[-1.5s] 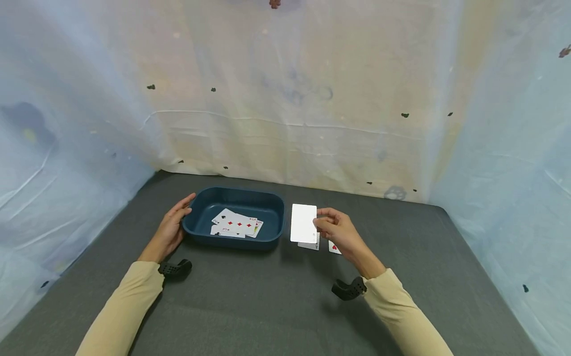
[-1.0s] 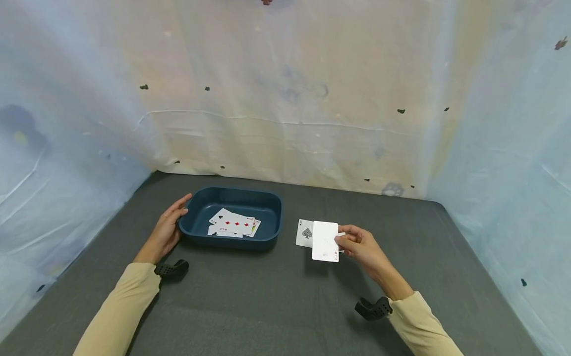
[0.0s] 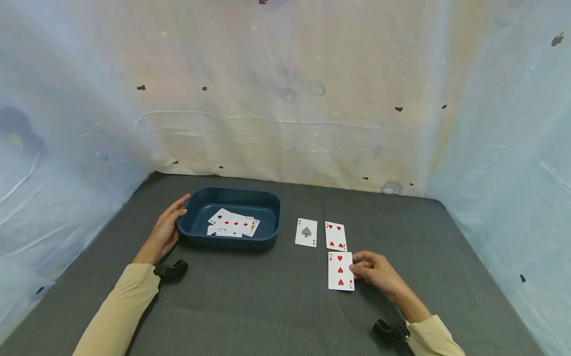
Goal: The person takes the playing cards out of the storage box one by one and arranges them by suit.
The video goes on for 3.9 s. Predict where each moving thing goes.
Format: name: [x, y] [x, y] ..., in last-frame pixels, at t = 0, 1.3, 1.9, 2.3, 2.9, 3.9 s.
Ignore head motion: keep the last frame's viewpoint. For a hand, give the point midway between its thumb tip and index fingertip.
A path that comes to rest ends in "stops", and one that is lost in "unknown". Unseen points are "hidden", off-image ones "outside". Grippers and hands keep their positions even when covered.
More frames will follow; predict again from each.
right hand: [347, 266] [346, 263] [336, 249] [321, 236] [280, 217] [238, 212]

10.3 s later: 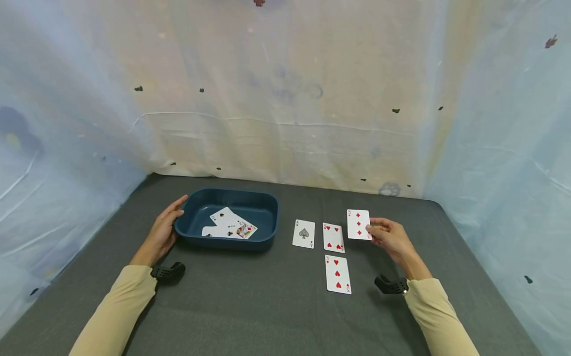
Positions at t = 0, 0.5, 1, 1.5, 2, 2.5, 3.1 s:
three of diamonds card: [359, 224] [361, 235] [361, 240] stops
right hand: [365, 225] [367, 235] [366, 242] [366, 238] [357, 223] [344, 213] [316, 201]

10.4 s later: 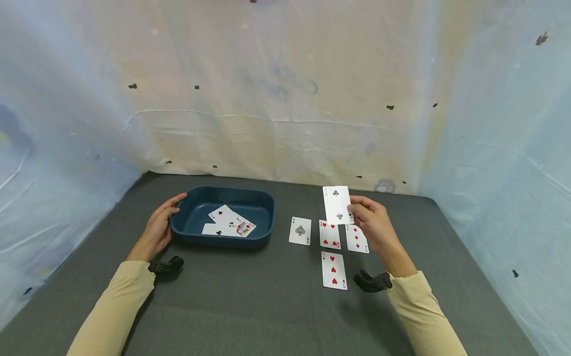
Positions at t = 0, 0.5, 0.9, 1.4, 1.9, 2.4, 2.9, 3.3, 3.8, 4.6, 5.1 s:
two of clubs card: [337, 205] [361, 213] [374, 220] [383, 228] [383, 235] [384, 239] stops
right hand: [344, 204] [366, 214] [380, 221] [389, 230] [391, 237] [392, 242] [392, 244] [392, 240] [384, 225] [362, 205] [332, 196]

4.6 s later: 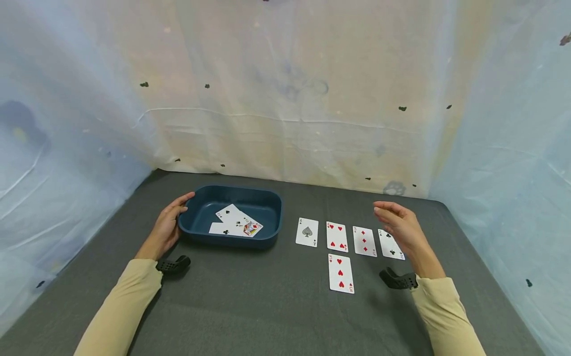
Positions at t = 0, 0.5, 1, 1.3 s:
right hand: [371, 208] [340, 198] [303, 197] [282, 195]

